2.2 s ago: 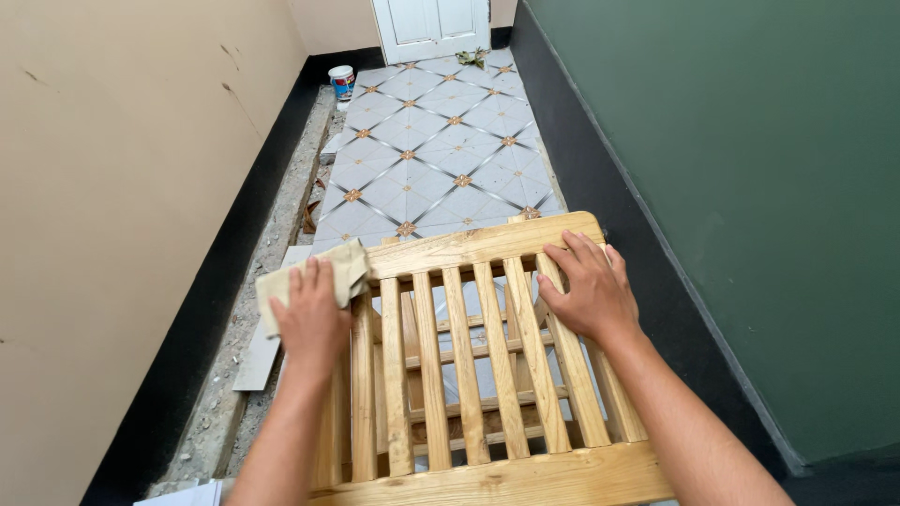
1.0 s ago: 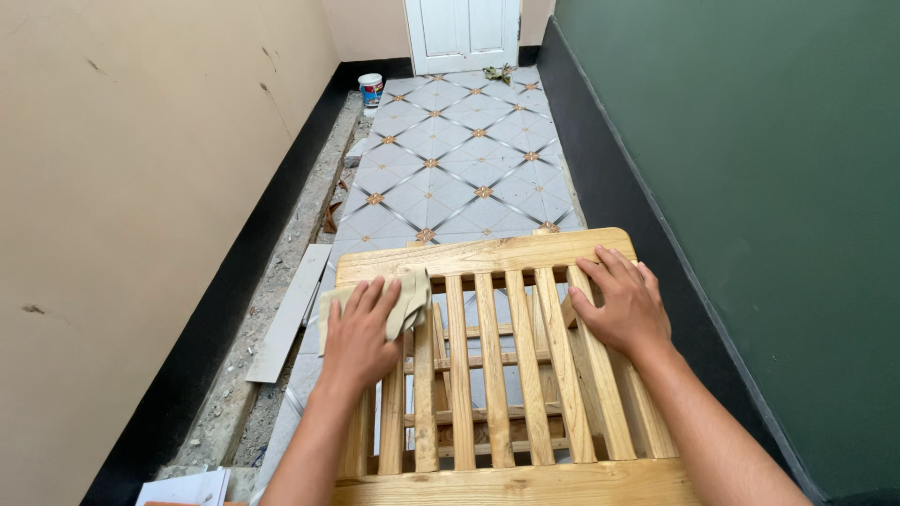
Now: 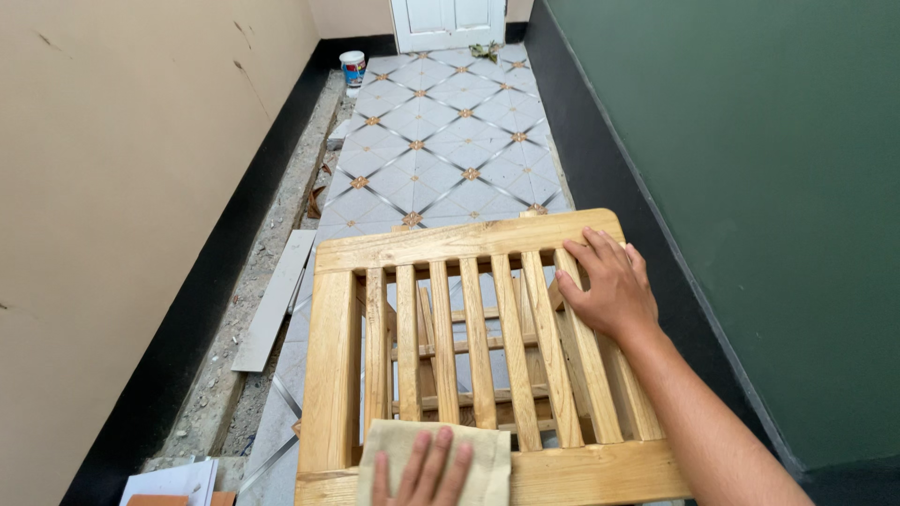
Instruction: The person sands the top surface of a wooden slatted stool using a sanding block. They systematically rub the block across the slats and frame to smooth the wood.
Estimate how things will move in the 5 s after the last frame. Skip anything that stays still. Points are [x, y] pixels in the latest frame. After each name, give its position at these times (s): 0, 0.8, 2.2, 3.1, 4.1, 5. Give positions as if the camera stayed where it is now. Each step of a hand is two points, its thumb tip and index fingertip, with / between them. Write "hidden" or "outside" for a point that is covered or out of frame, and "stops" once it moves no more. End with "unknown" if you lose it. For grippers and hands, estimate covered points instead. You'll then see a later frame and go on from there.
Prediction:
folded beige sanding cloth: [436, 467] [424, 450] [354, 458] [543, 454] [481, 333] [487, 323]
left hand: [476, 493]/[455, 421] [463, 476]/[439, 418] [406, 470]/[387, 403] outside/[556, 444] [436, 345]/[441, 280] [438, 320]/[422, 288]
right hand: [561, 275]/[569, 242] [563, 271]/[570, 238] [563, 275]/[570, 243] [562, 274]/[571, 242] [465, 409]/[484, 323] [478, 384]/[483, 321]

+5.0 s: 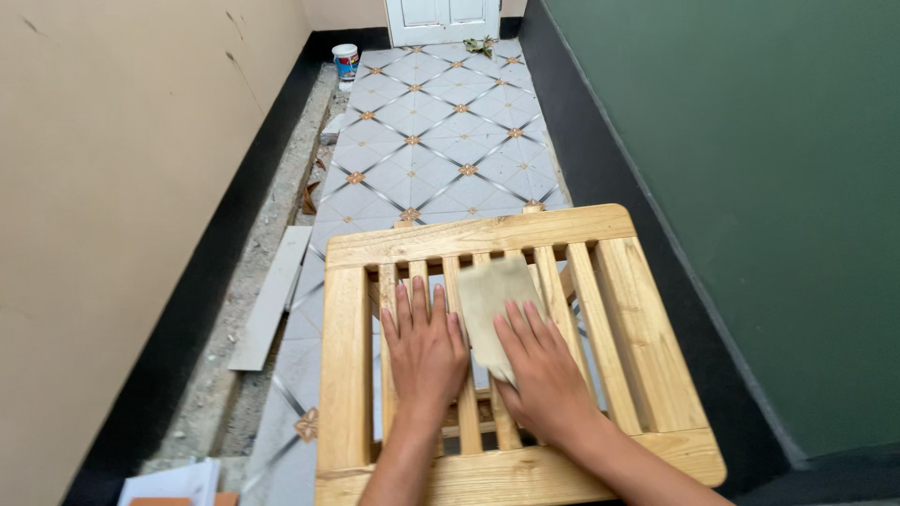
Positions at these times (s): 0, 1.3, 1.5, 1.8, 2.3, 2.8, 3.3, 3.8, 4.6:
folded beige sanding cloth: [503, 318] [496, 343] [500, 358] [522, 337] [528, 350] [560, 310] [559, 359] [582, 333] [582, 281]
left hand: [453, 315]/[436, 283] [442, 329]/[428, 290] stops
right hand: [495, 378]/[500, 316] [523, 403]/[500, 335] [535, 409]/[502, 349] [546, 397]/[522, 331] [554, 409]/[527, 338] [578, 364]/[553, 301] [579, 417]/[557, 344] [603, 397]/[579, 322] [599, 338]/[585, 280]

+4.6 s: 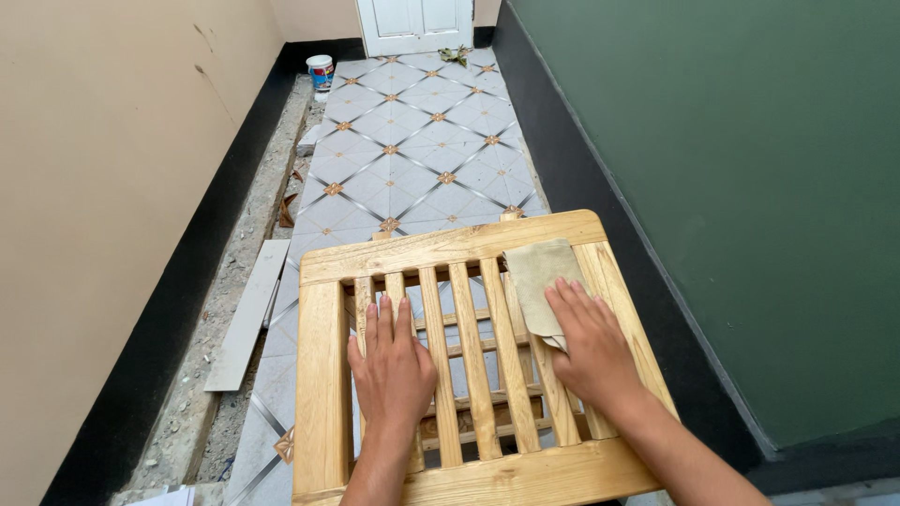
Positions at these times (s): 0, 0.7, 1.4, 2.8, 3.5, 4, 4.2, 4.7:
folded beige sanding cloth: [550, 291] [559, 358] [528, 268] [549, 425] [554, 279] [592, 306] [582, 263] [626, 375]
right hand: [568, 347]/[552, 290] [582, 419]/[566, 356] [537, 320]/[530, 267] [562, 466]/[553, 420] [589, 331]/[557, 273] [614, 365]/[596, 301] [599, 319]/[585, 262] [640, 438]/[627, 366]

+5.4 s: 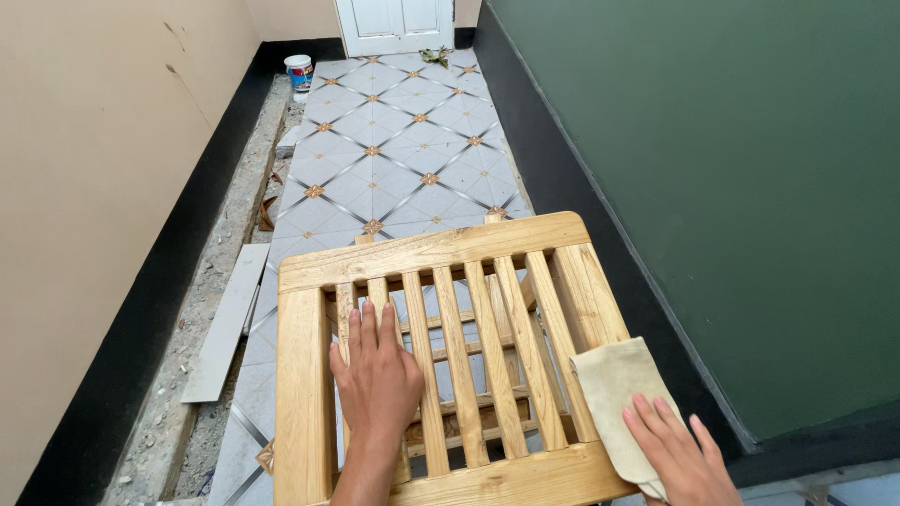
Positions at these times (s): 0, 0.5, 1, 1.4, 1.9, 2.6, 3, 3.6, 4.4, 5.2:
folded beige sanding cloth: [633, 413] [579, 250] [624, 386] [573, 265] [614, 379] [600, 333] [616, 361] [588, 305] [562, 217] [619, 369]
right hand: [629, 473]/[627, 400] [592, 299]/[577, 244] [642, 448]/[626, 382] [587, 318]/[569, 263] [636, 443]/[615, 375] [643, 401]/[605, 333] [644, 429]/[618, 359] [625, 374]/[594, 310] [565, 263]/[558, 213] [626, 420]/[617, 366]

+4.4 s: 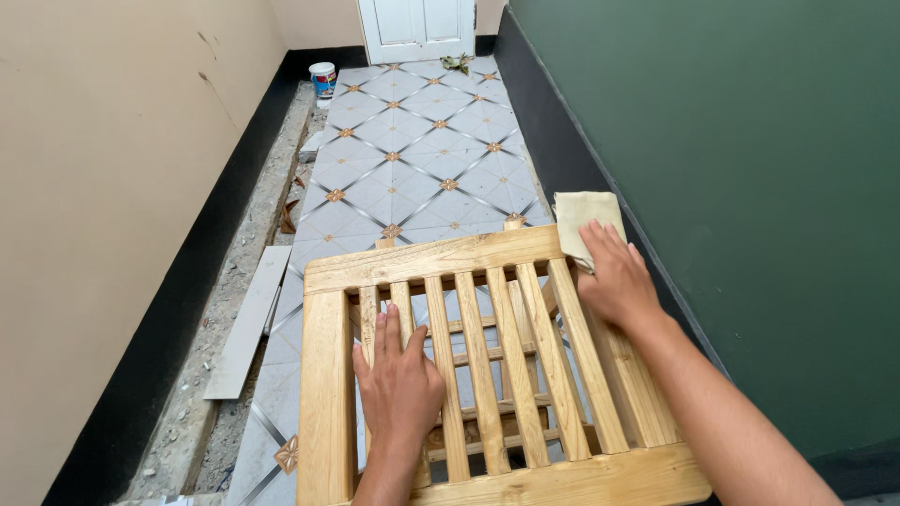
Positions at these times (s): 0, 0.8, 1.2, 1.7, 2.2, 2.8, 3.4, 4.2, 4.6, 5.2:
folded beige sanding cloth: [591, 229] [647, 386] [593, 227] [668, 464] [617, 319] [617, 317] [660, 439] [588, 227] [662, 430] [581, 390]
right hand: [593, 276]/[586, 225] [652, 438]/[644, 383] [592, 272]/[586, 223] outside/[666, 468] [632, 376]/[611, 317] [645, 369]/[621, 314] [660, 492]/[655, 432] [612, 274]/[591, 220] [676, 468]/[659, 423] [600, 445]/[582, 384]

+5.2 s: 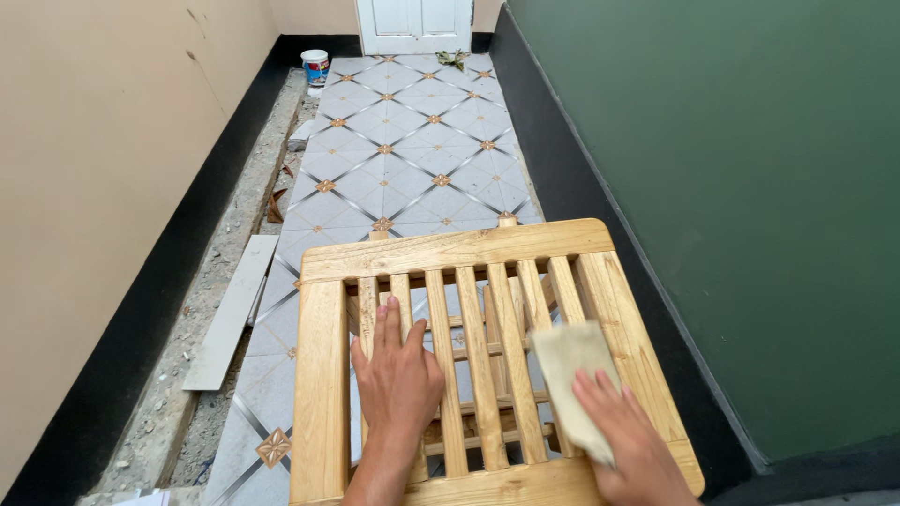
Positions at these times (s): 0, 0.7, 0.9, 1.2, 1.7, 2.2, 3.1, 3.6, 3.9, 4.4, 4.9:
folded beige sanding cloth: [579, 387] [559, 343] [563, 420] [552, 414] [533, 334] [543, 248] [589, 444] [585, 425] [573, 390] [543, 237] [549, 384]
right hand: [597, 440]/[581, 380] [590, 408]/[561, 347] [602, 478]/[580, 431] [586, 483]/[555, 416] [542, 392]/[524, 327] [558, 300]/[539, 246] [602, 494]/[591, 454] [585, 473]/[583, 424] [592, 460]/[571, 382] [553, 287]/[539, 231] [568, 442]/[550, 383]

